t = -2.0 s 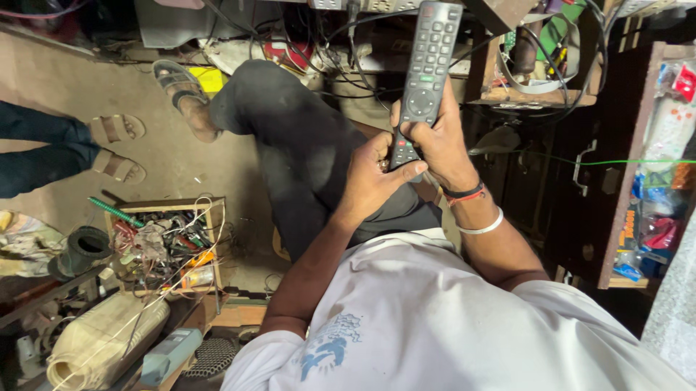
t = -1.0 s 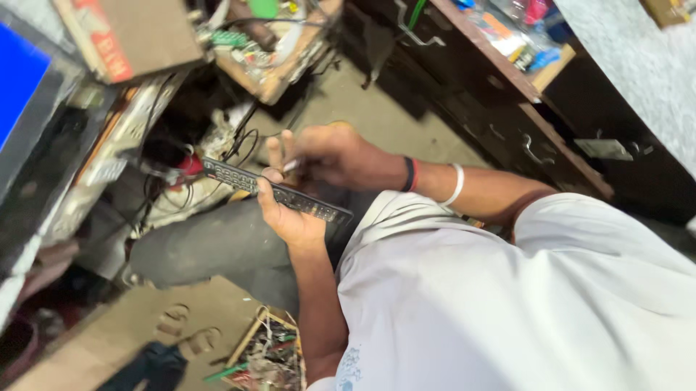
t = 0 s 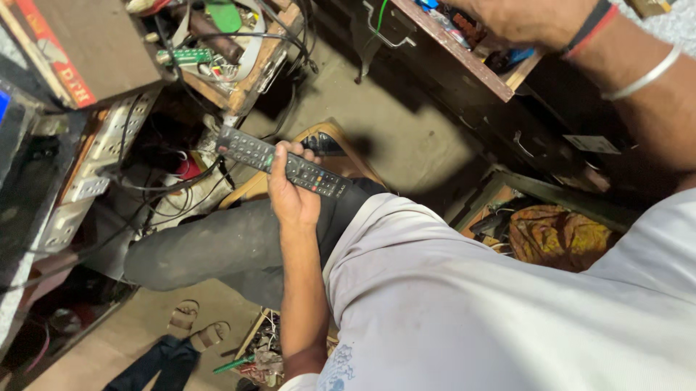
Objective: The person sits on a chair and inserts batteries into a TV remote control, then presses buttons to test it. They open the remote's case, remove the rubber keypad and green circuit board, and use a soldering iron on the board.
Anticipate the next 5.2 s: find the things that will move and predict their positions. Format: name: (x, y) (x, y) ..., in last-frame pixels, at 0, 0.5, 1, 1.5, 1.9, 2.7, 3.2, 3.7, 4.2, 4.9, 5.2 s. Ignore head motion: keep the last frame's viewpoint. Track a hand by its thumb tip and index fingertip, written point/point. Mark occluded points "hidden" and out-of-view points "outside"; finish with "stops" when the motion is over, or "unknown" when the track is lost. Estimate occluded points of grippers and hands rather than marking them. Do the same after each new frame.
black TV remote control: (281, 163) (282, 165) (345, 88) (331, 111) (333, 118) (321, 116) (348, 92) (287, 128) (255, 178) (161, 251) (149, 223)
black and orange battery box: (459, 22) (423, 69) (391, 111) (355, 99) (357, 108) (340, 116) (389, 79) outside (448, 36) stops
pair of gold batteries: (493, 51) (458, 81) (424, 109) (419, 95) (400, 70) (355, 96) hidden hidden hidden hidden hidden
left hand: (277, 149)/(287, 150) (276, 150)/(286, 151) (362, 103)/(378, 79) (337, 93)/(345, 80) (324, 107)/(343, 82) (291, 118)/(333, 71) (341, 107)/(340, 75) (239, 120)/(300, 105) (199, 150)/(230, 151) (180, 253)/(142, 257) (216, 249)/(174, 218)
right hand: (464, 50)/(458, 15) (487, 41)/(471, 5) (429, 137)/(380, 38) (398, 114)/(404, 99) (384, 76)/(394, 59) (351, 98)/(353, 70) (383, 126)/(403, 46) (492, 36)/outside (300, 190)/(262, 165) (193, 269)/(138, 256) (166, 265)/(97, 184)

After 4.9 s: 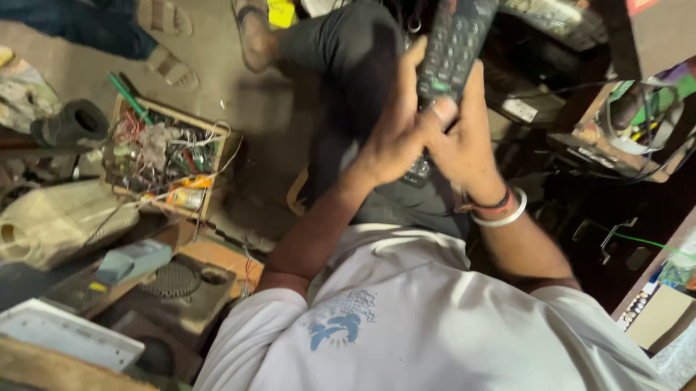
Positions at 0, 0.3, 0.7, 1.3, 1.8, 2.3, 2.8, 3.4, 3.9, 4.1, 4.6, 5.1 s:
black TV remote control: (442, 81) (496, 78) (501, 64) (508, 67) (506, 70) (506, 78) (494, 85) (473, 94) (467, 95) (465, 103) (465, 124) (466, 130)
left hand: (444, 104)/(419, 52) (466, 150)/(459, 83) (476, 142)/(479, 74) (493, 133)/(497, 73) (492, 136)/(490, 76) (496, 147)/(482, 70) (479, 129)/(466, 83) (476, 123)/(470, 67) (476, 120)/(466, 69) (473, 125)/(463, 76) (483, 154)/(465, 96) (483, 155)/(470, 98)
right hand: (413, 113)/(439, 58) (479, 114)/(554, 30) (482, 115)/outside (500, 103)/outside (492, 105)/outside (510, 101)/(613, 9) (507, 82)/(575, 26) (497, 99)/(537, 80) (495, 100)/(518, 88) (496, 103)/(508, 68) (486, 137)/(497, 103) (488, 147)/(514, 116)

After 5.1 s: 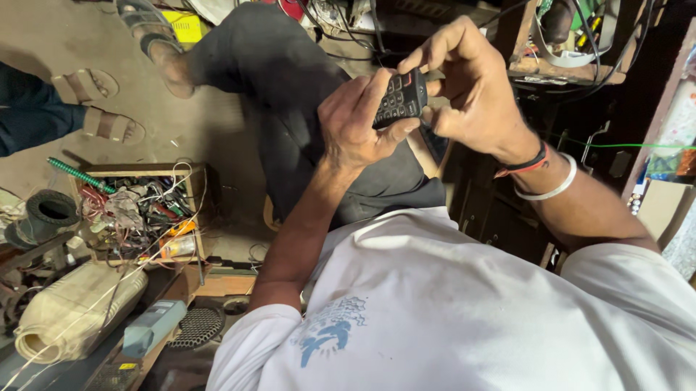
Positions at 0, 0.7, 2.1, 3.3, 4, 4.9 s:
black TV remote control: (396, 101) (399, 108) (354, 83) (407, 74) (408, 77) (389, 85)
left hand: (422, 121)/(387, 66) (422, 130)/(388, 76) (288, 84)/(263, 58) (402, 141)/(398, 126) (411, 126)/(382, 64) (406, 125)/(382, 70)
right hand: (424, 110)/(438, 69) (427, 107)/(445, 69) (404, 102)/(406, 55) (420, 80)/outside (420, 90)/outside (409, 74)/(418, 22)

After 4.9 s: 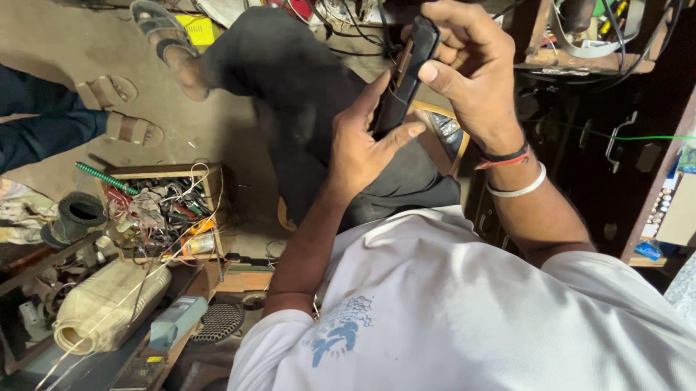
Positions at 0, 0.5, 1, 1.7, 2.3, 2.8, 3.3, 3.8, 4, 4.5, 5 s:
black TV remote control: (401, 83) (403, 83) (362, 89) (344, 86) (371, 89) (372, 87) (379, 88) (385, 93) (379, 97) (379, 109) (381, 114)
left hand: (419, 123)/(394, 66) (401, 113)/(403, 73) (326, 118)/(323, 84) (357, 92)/(334, 64) (379, 132)/(355, 72) (385, 135)/(363, 73) (385, 140)/(371, 74) (402, 126)/(385, 78) (395, 113)/(365, 69) (394, 125)/(370, 84) (397, 136)/(373, 94)
right hand: (422, 71)/(431, 16) (423, 70)/(436, 18) (394, 149)/(404, 109) (383, 133)/(371, 107) (386, 124)/(387, 34) (387, 116)/(401, 17) (401, 93)/(407, 7) (415, 58)/(406, 14) (402, 73)/(398, 36) (406, 70)/(403, 60) (405, 85)/(412, 69)

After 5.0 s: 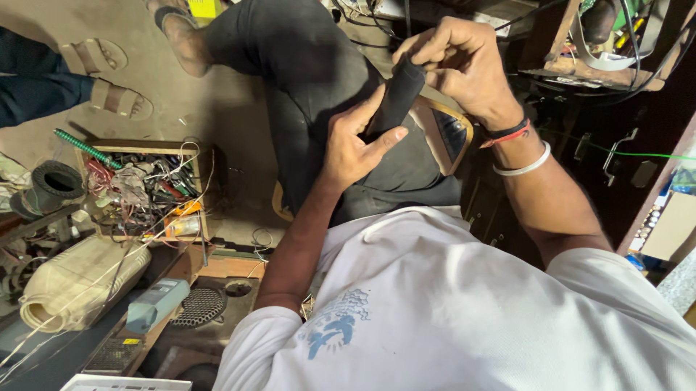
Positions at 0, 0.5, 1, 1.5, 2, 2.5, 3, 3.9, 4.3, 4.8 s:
black TV remote control: (390, 106) (390, 125) (384, 126) (380, 115) (387, 109) (388, 121) (390, 138) stops
left hand: (404, 131)/(384, 85) (400, 152)/(388, 105) (392, 152)/(378, 109) (391, 138)/(377, 97) (397, 134)/(378, 92) (401, 145)/(377, 99) (405, 151)/(378, 108) (408, 156)/(378, 108) (408, 154)/(379, 117) (408, 152)/(382, 116)
right hand: (419, 78)/(427, 63) (430, 107)/(414, 78) (419, 105)/(407, 72) (399, 97)/(412, 30) (400, 115)/(392, 45) (414, 111)/(399, 64) (418, 152)/(410, 101) (412, 146)/(402, 108) (423, 156)/(406, 125) (430, 151)/(409, 120)

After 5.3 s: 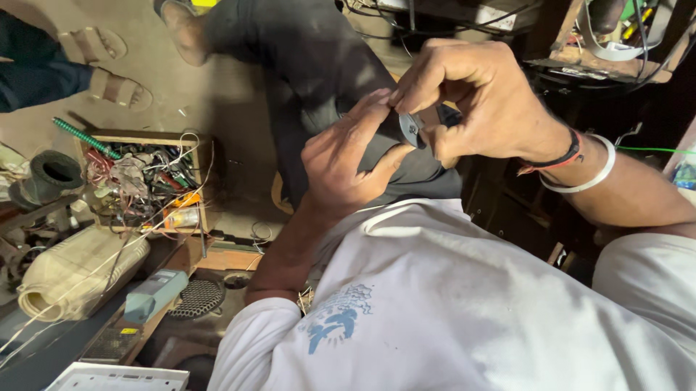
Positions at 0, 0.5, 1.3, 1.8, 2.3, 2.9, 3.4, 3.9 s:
black TV remote control: (391, 127) (389, 129) (373, 111) (375, 126) (368, 131) (364, 129) (343, 74) (327, 68)
left hand: (410, 145)/(384, 101) (409, 151)/(391, 107) (383, 109)/(367, 71) (375, 100)/(373, 77) (359, 110)/(363, 84) (349, 113)/(348, 64) (292, 67)/(327, 36) (275, 65)/(328, 37)
right hand: (424, 133)/(416, 111) (437, 143)/(396, 108) (401, 114)/(383, 49) (379, 129)/(371, 77) (374, 135)/(370, 82) (360, 140)/(379, 89) (360, 133)/(382, 77) (365, 137)/(391, 78)

